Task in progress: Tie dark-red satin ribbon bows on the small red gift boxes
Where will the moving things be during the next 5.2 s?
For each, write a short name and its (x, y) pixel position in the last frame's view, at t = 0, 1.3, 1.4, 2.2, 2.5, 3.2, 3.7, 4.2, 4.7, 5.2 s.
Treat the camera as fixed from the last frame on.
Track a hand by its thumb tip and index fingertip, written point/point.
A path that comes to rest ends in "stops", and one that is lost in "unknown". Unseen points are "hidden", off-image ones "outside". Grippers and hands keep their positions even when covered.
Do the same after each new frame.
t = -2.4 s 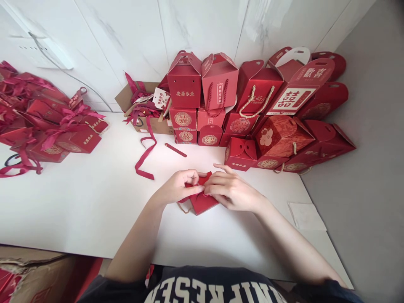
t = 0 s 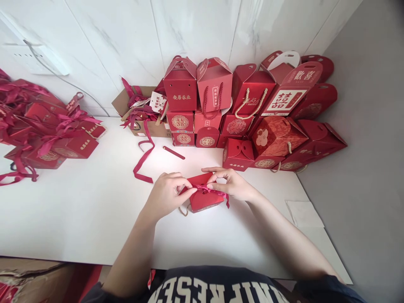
left hand: (194, 188)/(192, 191) (192, 193)/(189, 197) (189, 192)/(187, 196) (204, 198)/(193, 200) (193, 191)/(198, 190) (202, 190)/(191, 193) (204, 195)/(189, 189) (197, 182)/(191, 193) (196, 178)/(186, 190) (201, 182)/(191, 189)
right hand: (208, 187)/(206, 188) (215, 183)/(217, 187) (219, 181)/(219, 185) (220, 179)/(216, 178) (216, 182)/(214, 182) (213, 182)/(218, 192) (213, 180)/(221, 187) (222, 174)/(223, 180) (216, 188)/(227, 197) (221, 194)/(233, 200)

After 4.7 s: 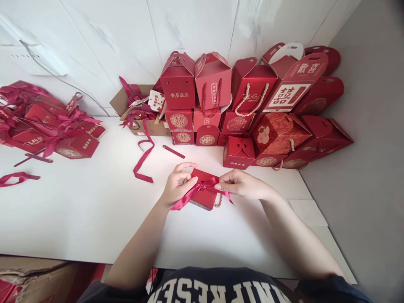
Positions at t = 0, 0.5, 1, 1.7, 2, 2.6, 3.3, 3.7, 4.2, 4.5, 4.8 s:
left hand: (196, 178)/(186, 189) (200, 181)/(191, 188) (204, 193)/(196, 190) (203, 193)/(204, 184) (203, 193)/(199, 190) (199, 179)/(189, 192) (195, 173)/(187, 187) (200, 194)/(192, 192) (201, 198)/(203, 186) (200, 200)/(201, 189) (197, 191)/(188, 193)
right hand: (216, 188)/(227, 197) (220, 194)/(233, 199) (216, 181)/(214, 181) (213, 181)/(221, 188) (213, 184)/(210, 178) (209, 183)/(217, 194) (223, 195)/(230, 202) (223, 183)/(221, 185) (212, 178)/(215, 188) (213, 180)/(221, 188) (213, 177)/(219, 187)

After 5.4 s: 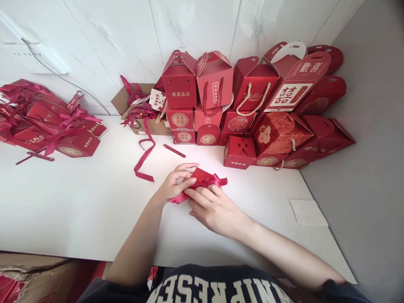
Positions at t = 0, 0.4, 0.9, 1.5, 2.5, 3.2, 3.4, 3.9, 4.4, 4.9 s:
small red gift box: (202, 181) (200, 186) (201, 192) (203, 192) (201, 193) (202, 194) (201, 193) (200, 190) (201, 191) (196, 189)
dark-red satin ribbon: (206, 185) (204, 186) (201, 189) (203, 190) (200, 190) (200, 190) (200, 189) (200, 185) (204, 190) (195, 188)
left hand: (196, 179)/(187, 188) (202, 186)/(193, 188) (203, 188)/(196, 189) (203, 192)/(200, 187) (195, 184)/(184, 190) (194, 185)/(181, 192) (193, 183)/(180, 191) (192, 178)/(179, 188) (203, 190)/(183, 190) (194, 181)/(180, 194)
right hand: (193, 213)/(191, 203) (211, 215)/(198, 217) (218, 211)/(207, 203) (223, 214)/(235, 222) (212, 189)/(213, 191) (209, 186)/(223, 193) (210, 183)/(224, 190) (212, 181)/(225, 188) (212, 174)/(218, 188) (199, 203)/(196, 194)

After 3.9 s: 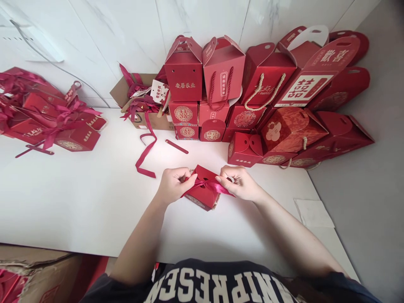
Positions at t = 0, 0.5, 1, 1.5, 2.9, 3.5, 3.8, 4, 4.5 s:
small red gift box: (203, 189) (205, 190) (200, 188) (198, 186) (205, 191) (205, 190) (209, 187) (208, 180) (209, 180)
left hand: (195, 176)/(182, 186) (207, 188)/(186, 188) (197, 179)/(183, 192) (202, 183)/(184, 188) (205, 201)/(193, 193) (194, 187)/(184, 187) (195, 193)/(191, 200) (189, 176)/(189, 174) (198, 178)/(202, 176)
right hand: (217, 180)/(230, 187) (217, 172)/(222, 187) (203, 203)/(200, 193) (206, 204)/(203, 207) (217, 174)/(214, 175) (219, 184)/(221, 193) (219, 185)/(217, 195) (219, 177)/(214, 187) (220, 176)/(217, 184)

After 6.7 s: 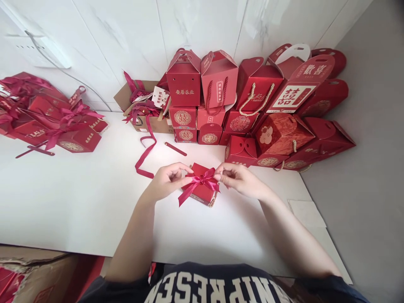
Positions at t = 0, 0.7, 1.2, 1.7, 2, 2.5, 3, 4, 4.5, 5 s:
small red gift box: (202, 185) (202, 183) (203, 183) (206, 186) (206, 187) (207, 188) (206, 187) (210, 196) (208, 202) (189, 164)
dark-red satin ribbon: (201, 181) (201, 178) (203, 179) (206, 183) (207, 184) (206, 185) (206, 184) (209, 194) (209, 198) (190, 168)
left hand: (190, 177)/(190, 175) (194, 173)/(180, 181) (194, 173)/(179, 180) (201, 182)/(185, 185) (203, 190)/(186, 187) (206, 194)/(190, 188) (205, 195)/(190, 189) (194, 203)/(188, 193) (191, 213)/(203, 178) (183, 175)/(177, 150)
right hand: (216, 176)/(218, 180) (212, 186)/(223, 193) (217, 188)/(227, 197) (230, 196)/(231, 198) (224, 170)/(221, 173) (214, 183)/(223, 187) (215, 183)/(221, 189) (218, 170)/(217, 184) (220, 164)/(212, 171) (216, 158)/(210, 155)

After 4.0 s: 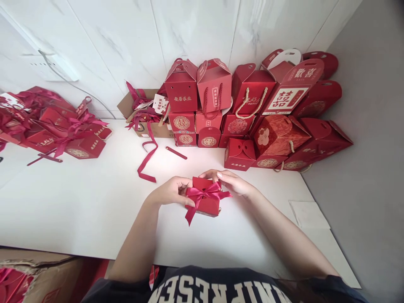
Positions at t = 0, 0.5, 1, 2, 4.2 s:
small red gift box: (206, 197) (205, 203) (188, 167) (180, 161) (45, 161)
dark-red satin ribbon: (204, 194) (206, 199) (188, 171) (179, 162) (31, 151)
left hand: (194, 205)/(189, 196) (191, 215)/(203, 181) (183, 178)/(177, 153) (182, 175)/(169, 150) unknown
right hand: (217, 172)/(216, 186) (219, 166)/(212, 173) (214, 161)/(209, 157) (194, 189)/(185, 192) (201, 177)/(200, 181)

